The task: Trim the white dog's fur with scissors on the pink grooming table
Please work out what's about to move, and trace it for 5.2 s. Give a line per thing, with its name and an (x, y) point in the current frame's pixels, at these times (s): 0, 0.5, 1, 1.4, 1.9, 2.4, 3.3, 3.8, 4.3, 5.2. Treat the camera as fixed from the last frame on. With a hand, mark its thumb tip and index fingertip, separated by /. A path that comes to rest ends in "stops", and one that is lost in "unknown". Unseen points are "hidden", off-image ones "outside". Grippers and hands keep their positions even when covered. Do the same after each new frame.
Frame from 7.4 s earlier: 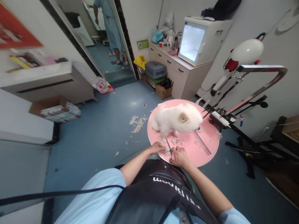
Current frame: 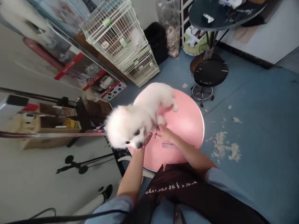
steel grooming scissors: (156, 128) (156, 126) (160, 128) (176, 128) (153, 122) (143, 125) (143, 127) (144, 122) (144, 123) (142, 120)
fluffy white dog: hidden hidden (142, 116) (144, 113) (146, 118) (147, 122) (143, 123) stops
right hand: (157, 136)/(157, 131) (158, 136)/(157, 131) (162, 138)/(160, 135) (178, 136)/(176, 132) (169, 136)/(165, 128) (153, 144)/(154, 135) (154, 144)/(153, 136) (156, 137)/(158, 129) (156, 134)/(152, 127) (153, 129)/(150, 125)

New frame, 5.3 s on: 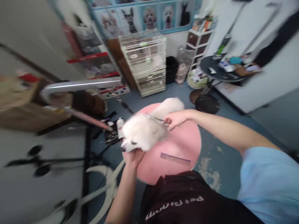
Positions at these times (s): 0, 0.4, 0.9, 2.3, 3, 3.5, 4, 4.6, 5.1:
steel grooming scissors: (163, 121) (167, 123) (161, 129) (166, 130) (160, 134) (165, 128) (168, 130) (168, 132) (163, 135)
fluffy white dog: (151, 126) (150, 127) (155, 129) (154, 126) (156, 129) (158, 130) (157, 129) (154, 127) (151, 125)
right hand: (169, 131)/(167, 129) (171, 136)/(171, 132) (163, 145)/(167, 139) (164, 149)/(172, 142) (159, 153)/(165, 147) (168, 144)/(173, 138) (171, 145)/(173, 140) (171, 147)/(171, 141) (168, 147)/(167, 143)

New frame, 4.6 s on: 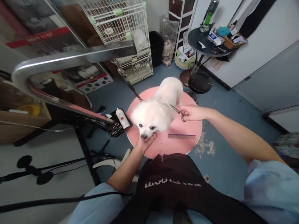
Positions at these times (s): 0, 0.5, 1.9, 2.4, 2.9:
steel grooming scissors: (177, 110) (171, 114) (163, 103) (164, 105) (167, 108)
fluffy white dog: (158, 109) (155, 108) hidden hidden (151, 113)
right hand: (182, 123)/(181, 118) (178, 124)/(177, 121) (173, 110)/(170, 107) (174, 111)/(172, 108) (176, 115)/(173, 111)

